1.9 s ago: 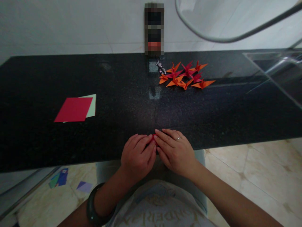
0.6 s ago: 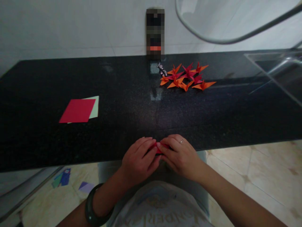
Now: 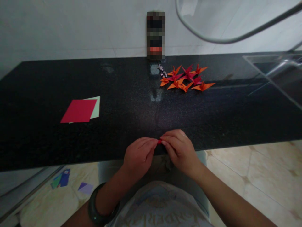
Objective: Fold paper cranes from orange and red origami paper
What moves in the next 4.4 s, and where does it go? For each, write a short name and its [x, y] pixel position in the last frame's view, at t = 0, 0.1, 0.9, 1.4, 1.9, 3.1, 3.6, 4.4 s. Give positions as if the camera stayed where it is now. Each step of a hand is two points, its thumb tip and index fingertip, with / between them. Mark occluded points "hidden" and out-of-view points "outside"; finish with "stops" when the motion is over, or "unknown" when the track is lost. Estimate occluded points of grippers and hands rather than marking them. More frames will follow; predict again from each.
red origami paper crane: [159, 141] [162, 136] [162, 133] [159, 129] [160, 132] [158, 133] stops
left hand: [155, 146]/[160, 143] [154, 141]/[157, 138] [159, 139]/[164, 136] [160, 140]/[164, 137] [159, 139]/[163, 140] [158, 139]/[162, 141] [158, 139]/[162, 141] [158, 139]/[161, 143]
right hand: [165, 143]/[160, 140] [167, 136]/[168, 126] [160, 139]/[159, 130] [165, 136]/[157, 129] [162, 139]/[157, 130] [162, 140]/[159, 136] [163, 141]/[158, 137] [164, 141]/[157, 139]

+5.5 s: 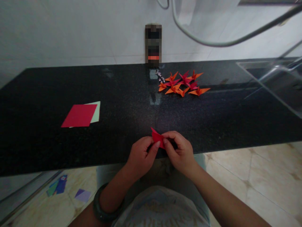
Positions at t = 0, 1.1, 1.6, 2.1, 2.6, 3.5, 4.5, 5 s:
right hand: [166, 140]/[162, 138] [163, 143]/[157, 140] [165, 142]/[158, 143] [164, 141]/[160, 143] [163, 142]/[159, 146] [161, 144]/[158, 144] stops

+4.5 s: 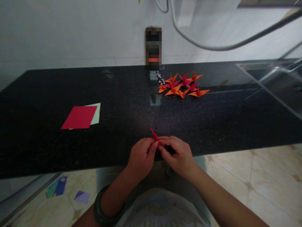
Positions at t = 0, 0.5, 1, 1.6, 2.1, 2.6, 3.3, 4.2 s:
right hand: [161, 147]/[157, 145] [160, 146]/[158, 144] [161, 146]/[159, 145] [163, 144]/[160, 144] [163, 145]/[158, 146] [164, 145]/[161, 144] [162, 146]/[161, 148] [163, 147]/[163, 150]

